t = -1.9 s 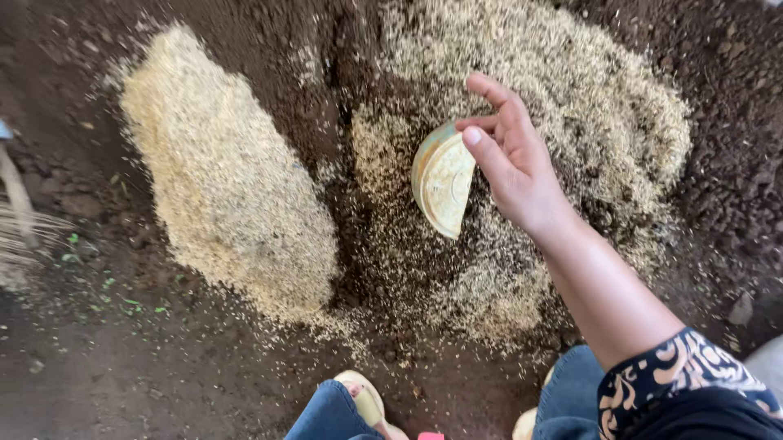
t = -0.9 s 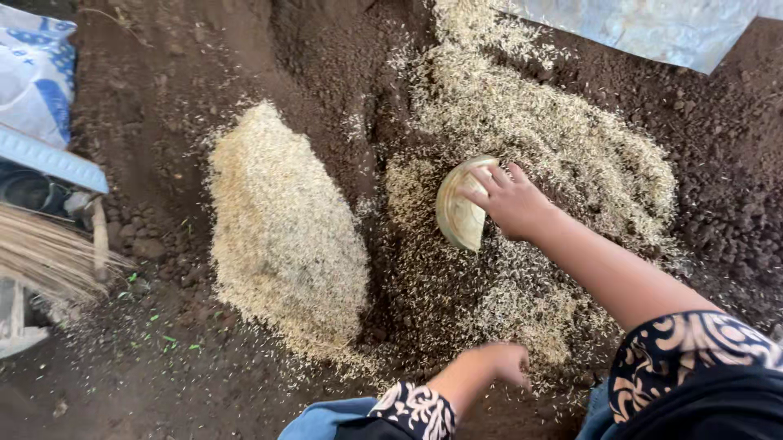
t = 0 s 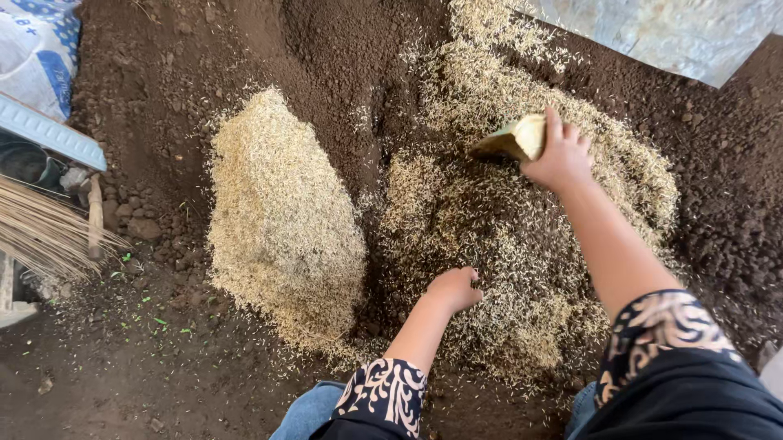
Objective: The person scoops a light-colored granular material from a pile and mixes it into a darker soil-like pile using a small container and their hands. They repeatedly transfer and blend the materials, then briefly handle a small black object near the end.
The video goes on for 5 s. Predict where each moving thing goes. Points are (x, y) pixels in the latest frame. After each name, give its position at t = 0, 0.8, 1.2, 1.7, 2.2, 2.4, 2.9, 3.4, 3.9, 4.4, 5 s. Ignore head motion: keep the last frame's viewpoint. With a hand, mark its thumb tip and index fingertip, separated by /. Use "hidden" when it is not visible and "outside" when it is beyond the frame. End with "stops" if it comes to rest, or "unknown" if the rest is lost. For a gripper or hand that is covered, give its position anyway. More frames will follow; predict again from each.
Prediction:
cream plastic half-container scoop: (514, 139) (553, 145) (530, 118) (530, 181) (671, 101) (634, 108) (557, 134) (702, 95) (576, 141) (522, 192) (522, 200)
left hand: (480, 296)/(474, 280) (488, 268)/(469, 237) (497, 273)/(482, 240) (505, 258)/(474, 216) (506, 268)/(488, 224) (506, 271)/(490, 227) (503, 258)/(479, 221) (504, 254)/(484, 215) (504, 256)/(486, 219) (505, 246)/(471, 209) (473, 283)/(467, 251)
right hand: (524, 163)/(555, 102) (552, 174)/(598, 123) (538, 156)/(563, 88) (548, 211)/(569, 146) (645, 127)/(734, 79) (623, 152)/(669, 87) (576, 174)/(599, 103) (661, 127)/(760, 75) (580, 180)/(609, 117) (536, 226)/(550, 162) (538, 237)/(550, 179)

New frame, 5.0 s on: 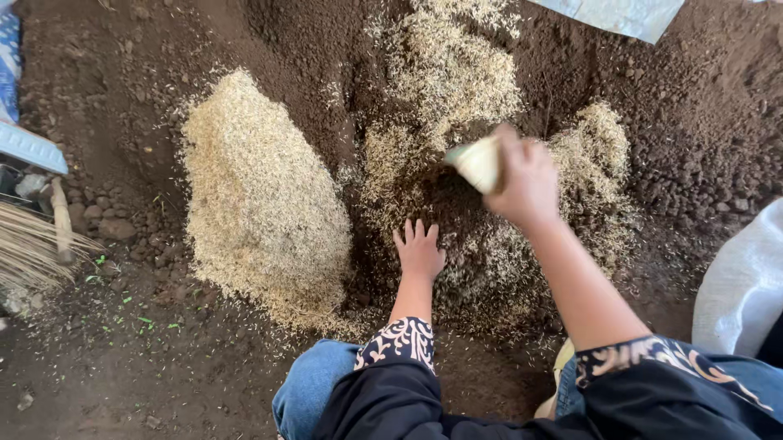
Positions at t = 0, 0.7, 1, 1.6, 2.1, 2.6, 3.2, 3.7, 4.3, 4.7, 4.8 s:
cream plastic half-container scoop: (477, 164) (454, 188) (541, 103) (470, 62) (481, 143) (565, 47) (480, 125) (459, 172) (593, 214) (555, 222) (551, 211)
left hand: (443, 250)/(434, 222) (441, 267)/(433, 229) (461, 256)/(447, 212) (462, 245)/(448, 215) (477, 220)/(445, 187) (483, 219)/(455, 188) (479, 224)/(454, 189) (468, 224)/(429, 200) (419, 215)/(376, 220) (426, 211)/(391, 225) (432, 209)/(398, 225)
right hand: (495, 194)/(499, 138) (476, 206)/(485, 153) (526, 126)/(590, 82) (490, 92)/(501, 32) (506, 171)/(508, 105) (551, 80)/(603, 14) (499, 153)/(498, 91) (487, 182)/(475, 129) (599, 213)/(633, 194) (549, 225)/(570, 215) (537, 217)/(559, 207)

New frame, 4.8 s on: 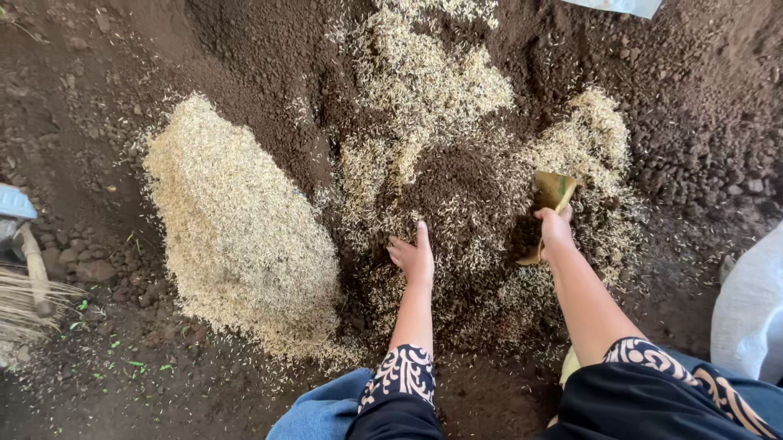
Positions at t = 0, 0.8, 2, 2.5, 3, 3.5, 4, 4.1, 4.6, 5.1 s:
cream plastic half-container scoop: (551, 208) (535, 127) (598, 77) (621, 77) (546, 139) (627, 54) (645, 66) (622, 90) (536, 136) (589, 169)
left hand: (421, 221)/(387, 237) (458, 177)/(450, 175) (480, 184)/(421, 167) (477, 211)/(437, 184) (485, 205)/(447, 176) (512, 203)/(499, 167) (511, 205)/(506, 174) (512, 206)/(507, 174) (494, 206)/(469, 174) (459, 221)/(429, 193)
right hand: (536, 216)/(559, 201) (544, 159)/(592, 83) (587, 115)/(674, 49) (610, 120)/(663, 55) (547, 175)/(586, 109) (609, 89)/(699, 18) (626, 116)/(691, 51) (608, 126)/(666, 66) (541, 168)/(572, 100) (587, 181)/(636, 133)

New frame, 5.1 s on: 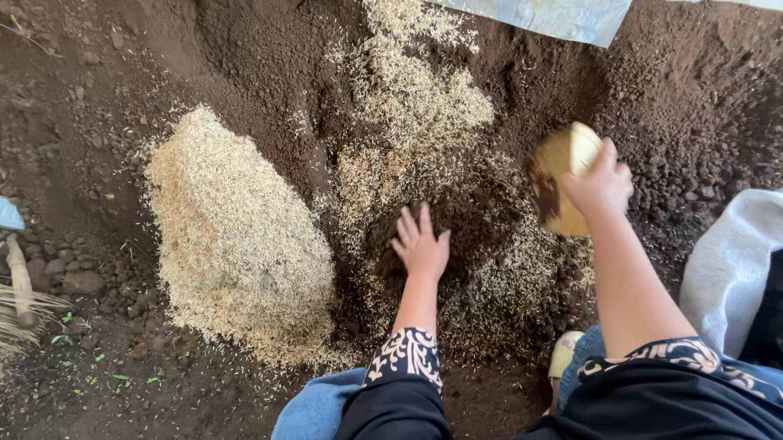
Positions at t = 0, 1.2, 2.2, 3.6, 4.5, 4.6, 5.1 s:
cream plastic half-container scoop: (564, 178) (586, 155) (502, 147) (539, 164) (556, 60) (542, 36) (525, 70)
left hand: (447, 230)/(419, 204) (406, 207)/(378, 206) (438, 219)/(405, 213) (443, 281)/(425, 286) (474, 204)/(457, 163) (473, 205)/(456, 166) (481, 205)/(463, 166)
right hand: (562, 189)/(603, 146) (586, 177)/(643, 124) (506, 179)/(549, 120) (539, 181)/(597, 131) (545, 84)/(598, 27) (538, 72)/(577, 15) (529, 96)/(537, 43)

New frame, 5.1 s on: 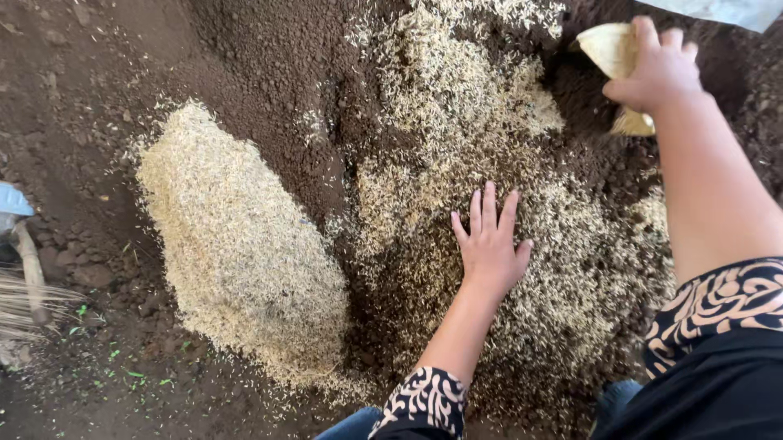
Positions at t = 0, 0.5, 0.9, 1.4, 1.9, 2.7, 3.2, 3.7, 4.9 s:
cream plastic half-container scoop: (614, 59) (546, 137) (655, 54) (665, 44) (596, 143) (621, 197) (555, 159) (429, 142) (581, 133)
left hand: (527, 242)/(510, 190) (507, 233)/(458, 203) (517, 232)/(485, 196) (507, 241)/(493, 211) (504, 245)/(487, 209) (472, 239)/(438, 221) (518, 226)/(481, 202) (459, 230)/(421, 211) (492, 248)/(462, 212)
right hand: (613, 95)/(638, 21) (560, 181)/(596, 93) (655, 106)/outside (658, 85)/(717, 8) (602, 179)/(643, 107) (628, 207)/(684, 158) (565, 185)/(614, 118) (461, 169)/(436, 111) (584, 158)/(609, 95)

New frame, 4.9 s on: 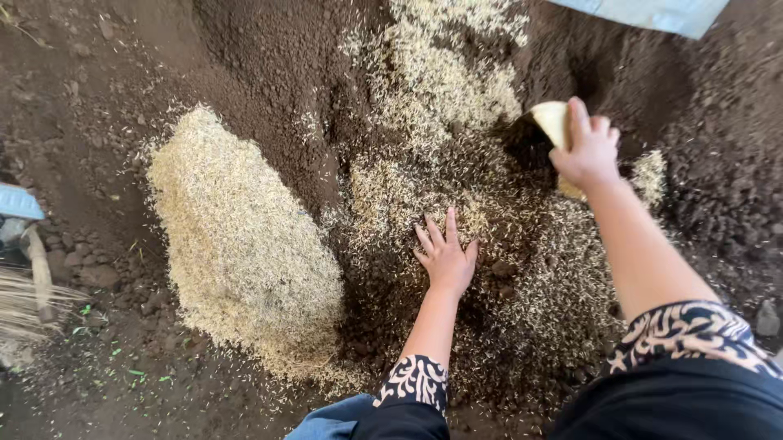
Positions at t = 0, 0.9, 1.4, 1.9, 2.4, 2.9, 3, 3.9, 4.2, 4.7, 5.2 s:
cream plastic half-container scoop: (555, 130) (514, 173) (486, 186) (507, 190) (530, 160) (677, 71) (631, 81) (587, 134) outside (651, 151) (536, 173)
left hand: (478, 236)/(450, 203) (481, 240)/(447, 212) (425, 276)/(416, 294) (472, 304)/(470, 307) (514, 265)/(494, 226) (521, 257)/(495, 215) (521, 257)/(495, 215) (511, 247)/(472, 207) (502, 243)/(469, 207) (502, 246)/(470, 210) (502, 239)/(467, 203)
right hand: (559, 152)/(578, 95) (531, 205)/(553, 141) (510, 214)/(500, 150) (532, 221)/(531, 150) (551, 179)/(591, 116) (654, 110)/(724, 51) (634, 124)/(676, 63) (605, 181)/(649, 94) (739, 130)/outside (644, 184)/(701, 124) (558, 206)/(571, 134)

